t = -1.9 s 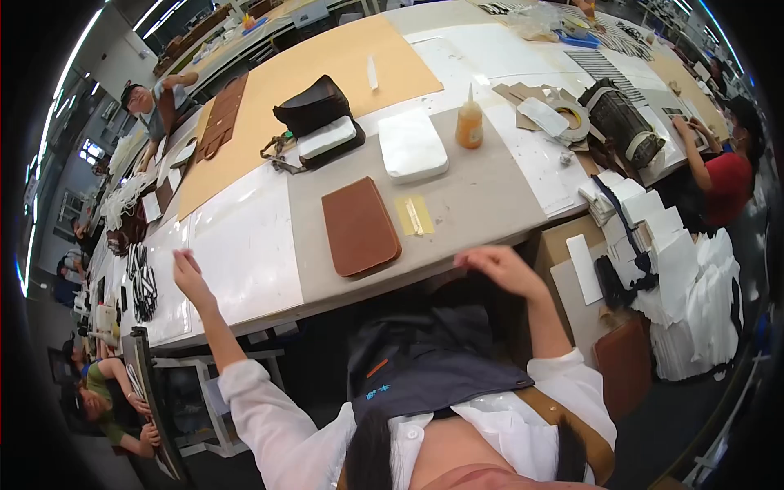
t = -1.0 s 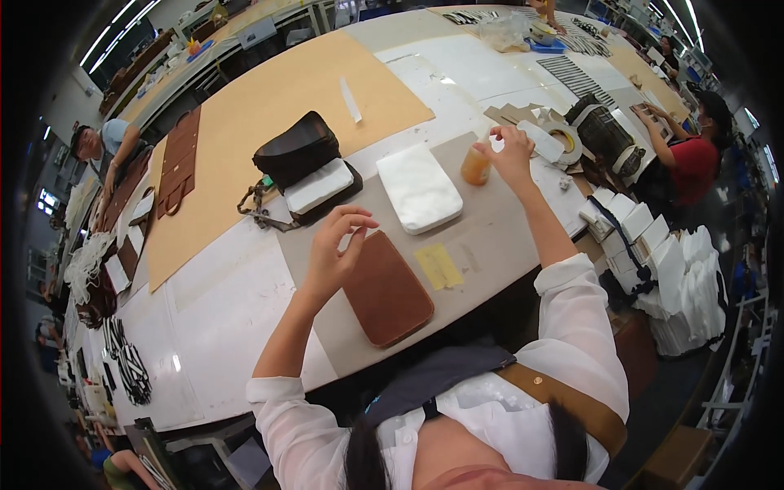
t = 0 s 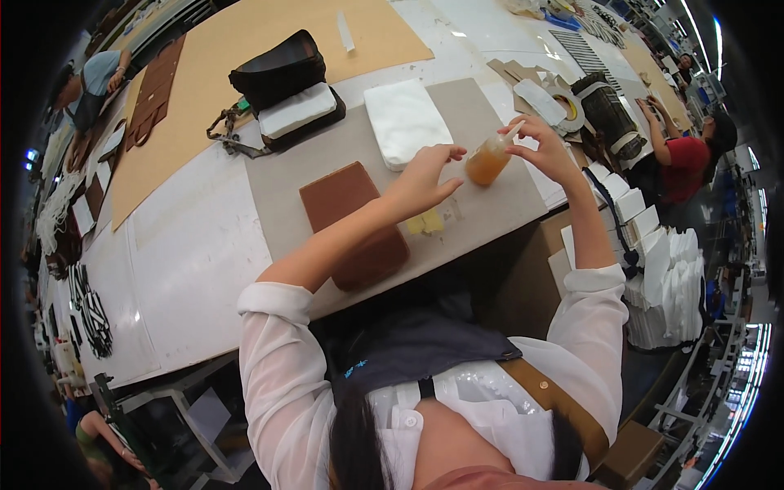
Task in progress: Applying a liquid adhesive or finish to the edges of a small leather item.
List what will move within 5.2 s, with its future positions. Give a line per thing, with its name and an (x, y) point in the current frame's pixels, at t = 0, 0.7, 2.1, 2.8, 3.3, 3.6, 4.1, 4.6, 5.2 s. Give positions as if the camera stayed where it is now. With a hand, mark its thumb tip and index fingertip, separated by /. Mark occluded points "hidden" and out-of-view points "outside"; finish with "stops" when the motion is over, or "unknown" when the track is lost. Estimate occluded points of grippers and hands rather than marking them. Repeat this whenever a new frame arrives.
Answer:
squeeze bottle of amber glue: (489, 159) (493, 149) (496, 148) (496, 148) (496, 148) (488, 152) (487, 146) (484, 144) (482, 141)
thin whitish wiping cloth: hidden hidden (554, 93) (583, 65) (559, 127) (504, 150) (479, 143) (474, 138) (479, 145)
left hand: (459, 182)/(462, 153) (500, 166)/(489, 137) (361, 182)/(362, 164) (396, 147)/(403, 139) (450, 133)/(487, 117) (462, 138)/(482, 121) (466, 142)/(470, 122) (461, 140)/(464, 123) (462, 141)/(461, 124)
right hand: (506, 152)/(504, 136) (500, 153)/(499, 138) (561, 95)/(556, 91) (594, 62)/(594, 65) (570, 119)/(567, 120) (507, 153)/(502, 150) (486, 142)/(494, 133) (476, 137)/(486, 129) (484, 144)/(488, 136)

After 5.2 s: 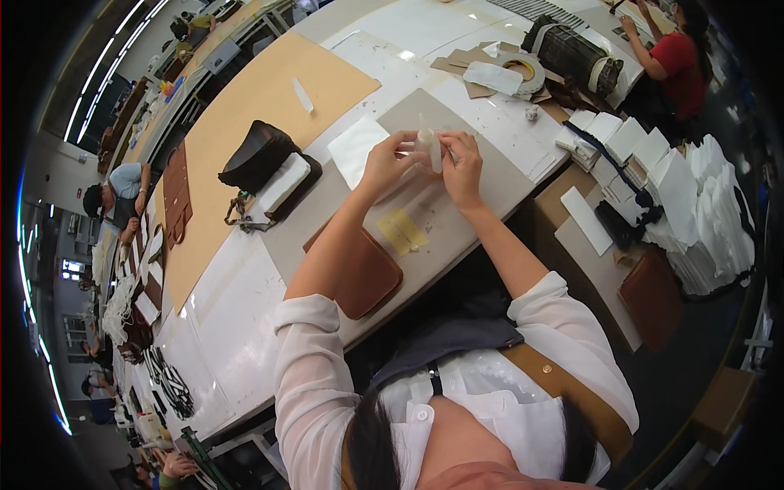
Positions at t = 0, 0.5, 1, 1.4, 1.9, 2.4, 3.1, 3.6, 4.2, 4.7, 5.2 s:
thin whitish wiping cloth: (436, 152) (437, 154) (437, 145) (455, 131) (441, 140) (438, 146) (452, 159) (440, 144) (440, 146) (435, 151) (459, 136)
right hand: (442, 148)/(440, 139) (441, 146)/(440, 142) (442, 137)/(445, 139) (460, 120)/(459, 122) (437, 145)/(438, 132) (438, 145)/(441, 143) (459, 156)/(463, 152) (439, 146)/(439, 136) (437, 146)/(439, 139) (437, 152)/(443, 152) (466, 134)/(469, 126)

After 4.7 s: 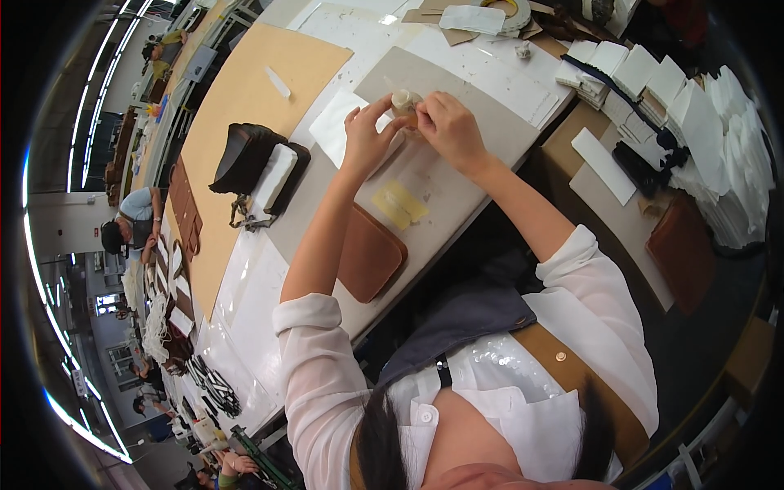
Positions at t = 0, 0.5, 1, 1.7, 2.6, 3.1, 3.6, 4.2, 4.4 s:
thin whitish wiping cloth: (416, 113) (442, 90) (413, 102) (421, 103) (426, 100) (421, 104) (434, 117) (423, 115) (425, 120)
right hand: (420, 113)/(426, 112) (449, 87)/(451, 77) (423, 110)/(409, 95) (423, 97)/(423, 93) (431, 93)/(426, 86) (422, 107)/(422, 99) (437, 115)/(439, 103) (428, 117)/(426, 107) (431, 126)/(428, 118)

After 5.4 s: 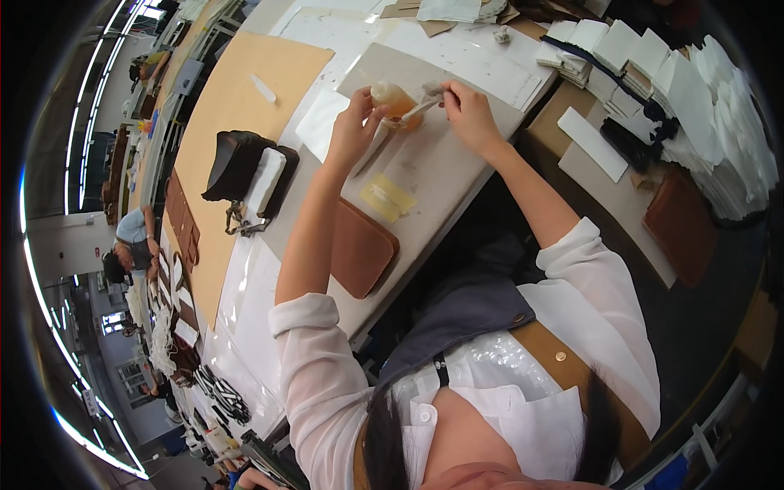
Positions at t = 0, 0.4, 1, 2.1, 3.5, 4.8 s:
thin whitish wiping cloth: (428, 99) (411, 115) (463, 93) (423, 108) stops
left hand: (387, 106)/(376, 91) (394, 110)/(378, 90) (394, 107)/(370, 89) (394, 105)/(377, 88) (394, 105)/(377, 89) (398, 118)/(374, 87)
right hand: (443, 98)/(439, 90) (423, 114)/(430, 113) (478, 91)/(482, 92) (417, 106)/(419, 101) (420, 114)/(422, 109) (466, 92)/(466, 76)

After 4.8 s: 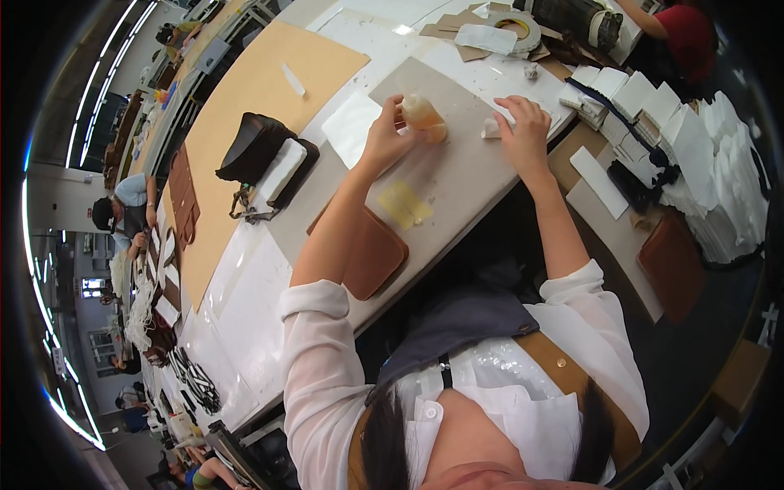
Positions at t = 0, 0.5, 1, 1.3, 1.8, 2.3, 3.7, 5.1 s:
squeeze bottle of amber glue: (424, 118) (415, 97) (414, 116) (417, 125) (421, 125) (417, 139) (428, 152) (439, 150)
clear printed plastic label: hidden (420, 108) (418, 130) (427, 142) (429, 154) (425, 163) (436, 170) (450, 164)
left hand: (425, 132)/(407, 98) (413, 98)/(392, 83) (402, 115)/(394, 97) (416, 131)/(400, 104) (422, 141)/(401, 105) (409, 153)/(395, 107) (442, 162)/(411, 130) (447, 158)/(431, 122)
right hand: (492, 118)/(495, 104) (508, 131)/(512, 120) (490, 125)/(491, 108) (453, 139)/(454, 121) (447, 167)/(446, 158) (472, 161)/(454, 139) (451, 159)/(455, 152) (478, 147)/(476, 141)

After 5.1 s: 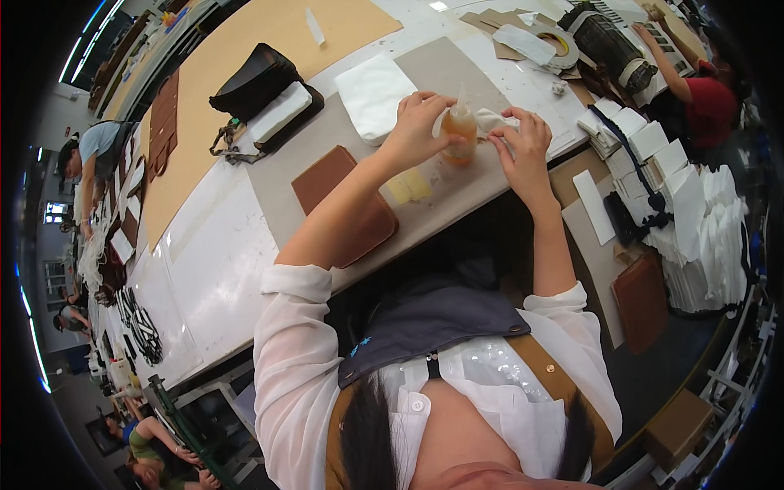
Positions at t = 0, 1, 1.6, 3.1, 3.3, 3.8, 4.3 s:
squeeze bottle of amber glue: (459, 132) (456, 125) (469, 124) (470, 114) (448, 100) stops
clear printed plastic label: (463, 149) (459, 140) (496, 132) (497, 171) (496, 158) (462, 161) (442, 158)
left hand: (462, 142)/(455, 103) (458, 126)/(453, 88) (477, 126)/(458, 92) (476, 118)/(466, 88) (449, 105)/(438, 72) (460, 177)/(465, 172) (447, 179)/(439, 175)
right hand: (495, 140)/(495, 134) (483, 132)/(492, 127) (516, 135)/(526, 133) (512, 189)/(518, 186) (516, 187)/(521, 181) (492, 191)/(492, 180) (475, 184)/(482, 150)

